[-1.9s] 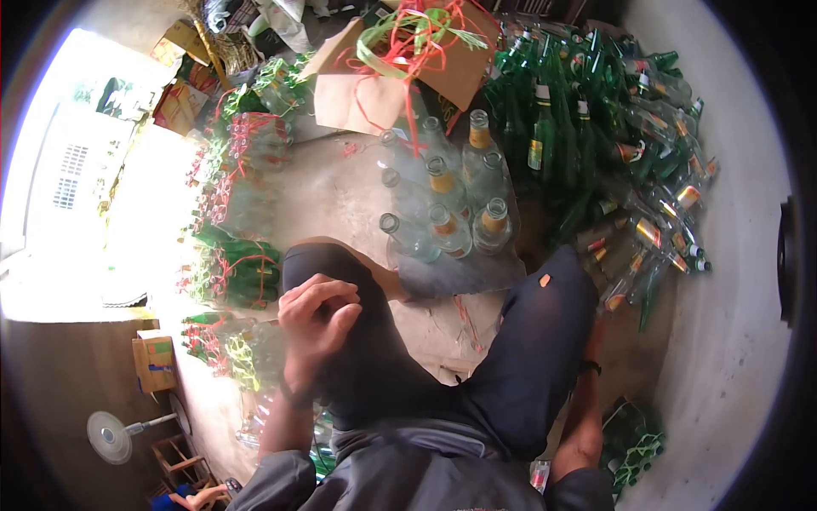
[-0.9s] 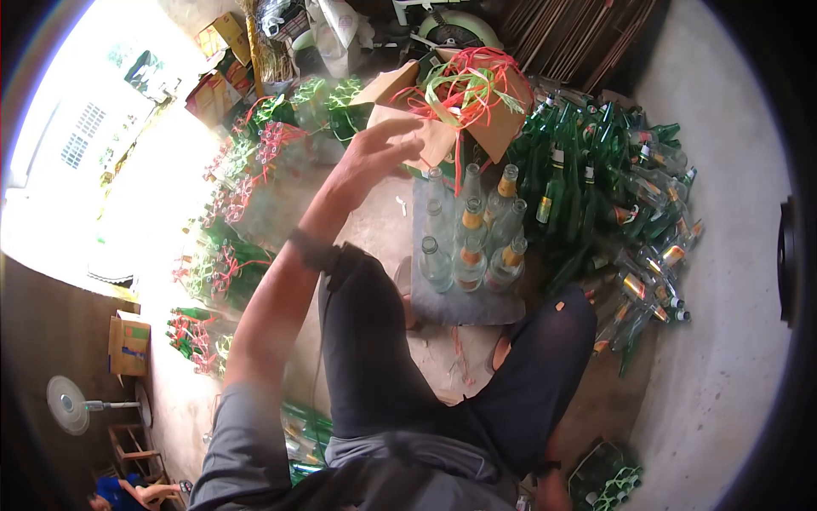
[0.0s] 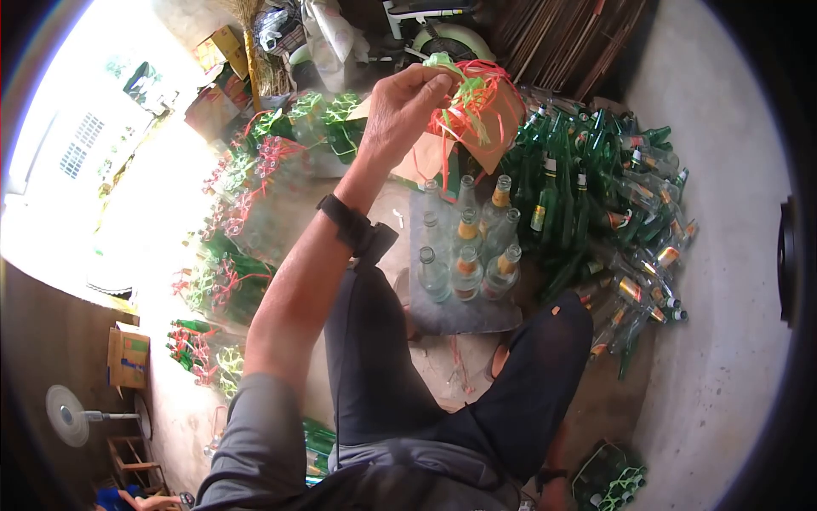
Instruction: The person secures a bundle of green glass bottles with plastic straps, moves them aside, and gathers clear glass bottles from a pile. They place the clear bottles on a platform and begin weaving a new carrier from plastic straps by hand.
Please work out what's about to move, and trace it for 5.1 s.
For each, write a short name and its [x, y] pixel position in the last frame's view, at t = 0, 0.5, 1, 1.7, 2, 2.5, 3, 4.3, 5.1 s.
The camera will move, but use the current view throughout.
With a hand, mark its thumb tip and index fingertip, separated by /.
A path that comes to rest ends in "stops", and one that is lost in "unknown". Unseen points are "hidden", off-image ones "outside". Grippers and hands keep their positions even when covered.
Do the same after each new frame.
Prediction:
light green plastic strap: [467, 89] [408, 88] [516, 334] [534, 350] [509, 366] [515, 338] [495, 315] [535, 156] [508, 99]
red plastic strap: hidden hidden hidden hidden hidden hidden hidden [450, 124] [314, 314]
left hand: [444, 78]/[456, 77] [286, 28]/[352, 26] [535, 485]/[514, 463] [501, 307]/[505, 317] [494, 216]/[508, 223] [438, 142]/[448, 147] [434, 136]/[428, 151] [444, 124]/[461, 129] [323, 355]/[344, 311]
right hand: [557, 418]/[552, 413] [577, 393]/[578, 385] [579, 350]/[552, 328] [554, 412]/[539, 414] [533, 488]/[524, 487] [552, 433]/[541, 437] [539, 424]/[530, 427] [553, 183]/[536, 182] [527, 131]/[519, 106]

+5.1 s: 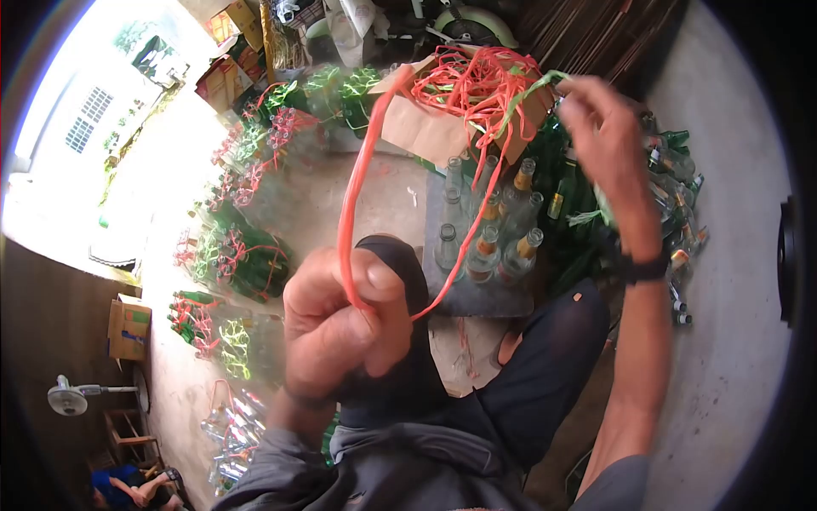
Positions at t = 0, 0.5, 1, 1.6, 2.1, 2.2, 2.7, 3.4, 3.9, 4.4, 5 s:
light green plastic strap: [551, 79] [531, 218] [542, 305] [542, 305] [542, 305] [542, 305] [542, 305] [542, 305] [527, 285] [536, 285] [534, 263]
red plastic strap: [351, 281] [362, 304] [341, 262] [419, 288] [476, 323] [468, 323] [435, 301] [319, 316] [321, 357] [313, 382] [276, 335]
left hand: [358, 329]/[385, 280] [232, 271]/[252, 258] [173, 243]/[178, 242] [289, 230]/[306, 222] [481, 331]/[477, 317] [474, 333]/[474, 317] [444, 340]/[452, 338] [274, 337]/[284, 338] [263, 373]/[276, 375] [260, 410]/[265, 400] [220, 364]/[227, 367]
right hand: [564, 114]/[557, 89] [510, 258]/[506, 254] [601, 218]/[600, 221] [568, 267]/[570, 261] [481, 302]/[485, 260] [475, 309]/[476, 260] [447, 325]/[436, 283] [505, 231]/[499, 222] [529, 197]/[524, 178] [506, 204]/[512, 174] [520, 178]/[515, 173]

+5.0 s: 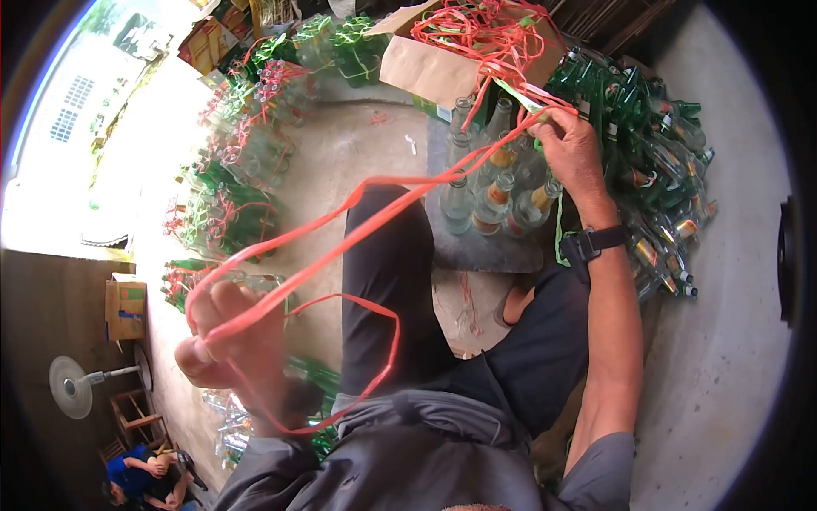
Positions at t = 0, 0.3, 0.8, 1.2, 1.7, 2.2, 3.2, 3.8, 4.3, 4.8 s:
light green plastic strap: [559, 217] [558, 204] [593, 204] [581, 266] stops
red plastic strap: [262, 307] [224, 265] [184, 286] [191, 327] [205, 320] [251, 302] [392, 299] [419, 292] [371, 258] [386, 161]
left hand: [198, 349]/[208, 351] [157, 340]/[168, 344] [126, 364]/[136, 367] [128, 394]/[139, 399] [132, 388]/[139, 390] [161, 341]/[171, 344] [327, 267]/[348, 251] [347, 286]/[364, 297] [289, 282]/[304, 302] [319, 245]/[344, 258]
right hand: [538, 124]/[532, 118] [563, 111]/[555, 106] [589, 115]/[584, 107] [500, 146]/[489, 122] [463, 166]/[460, 161] [456, 187]/[449, 172] [369, 288]/[359, 270] [440, 265]/[412, 203] [648, 145]/[617, 117] [536, 187]/[497, 201]

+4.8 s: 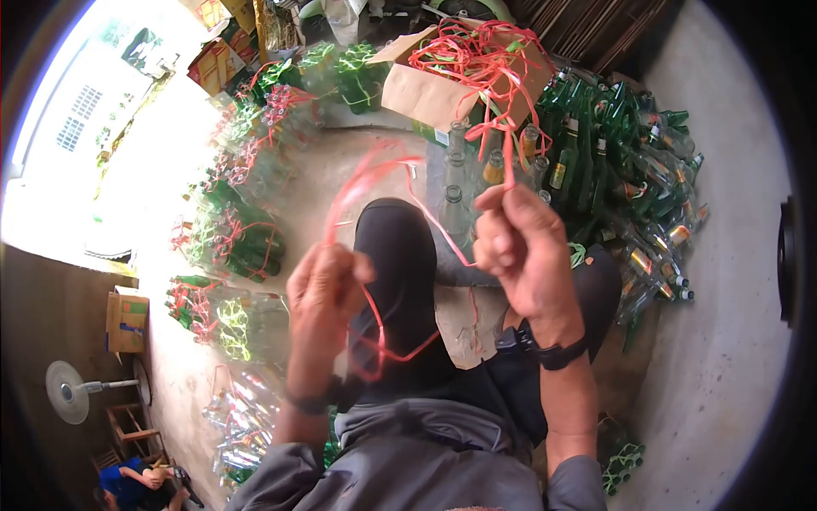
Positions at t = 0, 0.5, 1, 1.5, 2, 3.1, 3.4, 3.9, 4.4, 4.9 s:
red plastic strap: [389, 172] [437, 210] [445, 227] [443, 234] [453, 228] [454, 242] [456, 252] [466, 263] [442, 298] [404, 231]
left hand: [330, 248]/[352, 260] [432, 215]/[445, 218] [439, 236]/[446, 230] [436, 249]/[445, 245] [462, 241]/[469, 237] [438, 234]/[445, 239] [443, 238]/[448, 248] [426, 249]/[438, 259] [382, 294]/[391, 310] [259, 253]/[278, 260]
right hand: [518, 190]/[485, 204] [440, 279]/[442, 282] [477, 192]/[480, 202] [485, 202]/[475, 202] [483, 214]/[473, 215] [564, 259]/[543, 262] [624, 248]/[606, 249] [656, 238]/[639, 242] [682, 217]/[666, 222] [682, 209]/[663, 206]

